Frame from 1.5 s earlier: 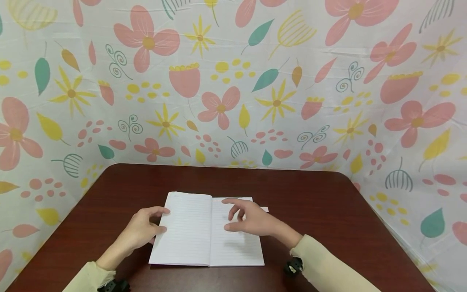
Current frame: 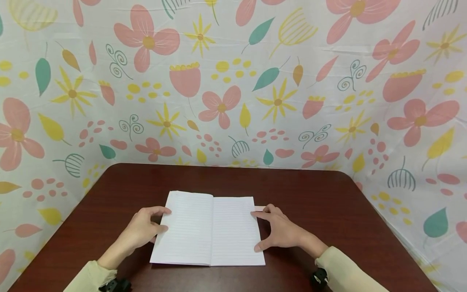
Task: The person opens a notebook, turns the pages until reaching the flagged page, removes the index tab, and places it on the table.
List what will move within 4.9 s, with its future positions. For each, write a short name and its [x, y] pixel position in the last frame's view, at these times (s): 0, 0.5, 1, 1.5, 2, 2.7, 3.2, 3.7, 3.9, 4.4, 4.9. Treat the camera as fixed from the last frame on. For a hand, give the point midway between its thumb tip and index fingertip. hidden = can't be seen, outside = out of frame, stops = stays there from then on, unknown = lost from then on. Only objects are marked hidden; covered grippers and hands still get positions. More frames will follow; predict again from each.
right hand: [260, 230] [259, 229] [257, 227] [254, 227] [250, 221] [241, 221] [242, 212] [243, 208] [241, 205] [237, 199] [225, 200]

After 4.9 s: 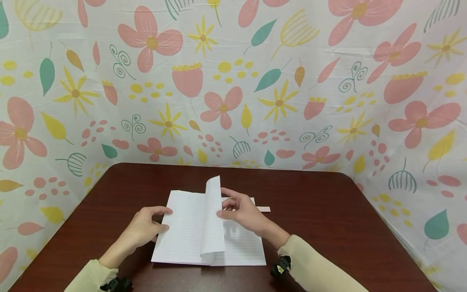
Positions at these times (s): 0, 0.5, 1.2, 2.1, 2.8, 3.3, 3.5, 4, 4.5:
right hand: [226, 200] [210, 204] [191, 212] [197, 215] [253, 220] [264, 228] [264, 230] stops

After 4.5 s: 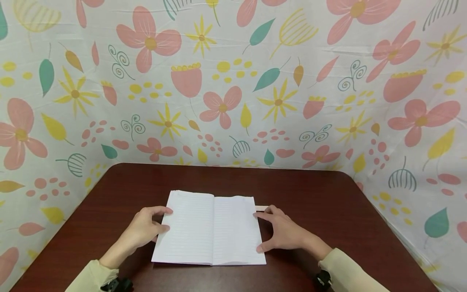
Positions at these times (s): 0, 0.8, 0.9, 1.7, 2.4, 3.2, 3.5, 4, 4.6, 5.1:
right hand: [262, 230] [257, 219] [257, 220] [256, 221] [260, 232] [251, 225] [247, 218] [227, 216] [205, 220] [189, 224]

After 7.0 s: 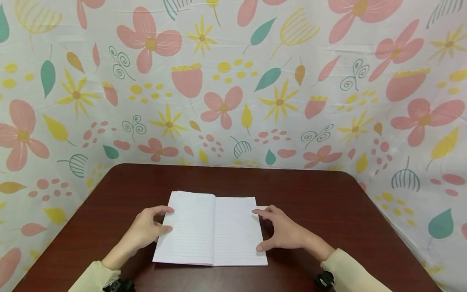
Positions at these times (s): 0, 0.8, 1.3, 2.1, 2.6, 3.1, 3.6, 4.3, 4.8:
right hand: [261, 229] [263, 234] [262, 235] [256, 229] [249, 224] [245, 215] [229, 214] [205, 218] [193, 223]

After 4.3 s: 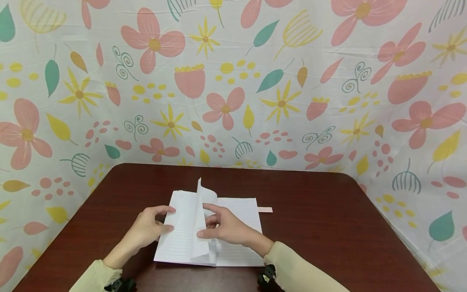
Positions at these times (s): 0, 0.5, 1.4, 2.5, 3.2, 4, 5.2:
right hand: [207, 218] [194, 223] [196, 230] [262, 229] [264, 232] [263, 228] [253, 214]

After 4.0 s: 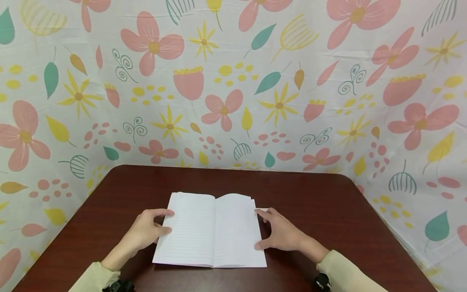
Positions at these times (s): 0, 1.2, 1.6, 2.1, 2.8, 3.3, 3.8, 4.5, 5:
right hand: [261, 228] [251, 215] [244, 211] [225, 212] [200, 216] [192, 219] [190, 223] [215, 223] [248, 226]

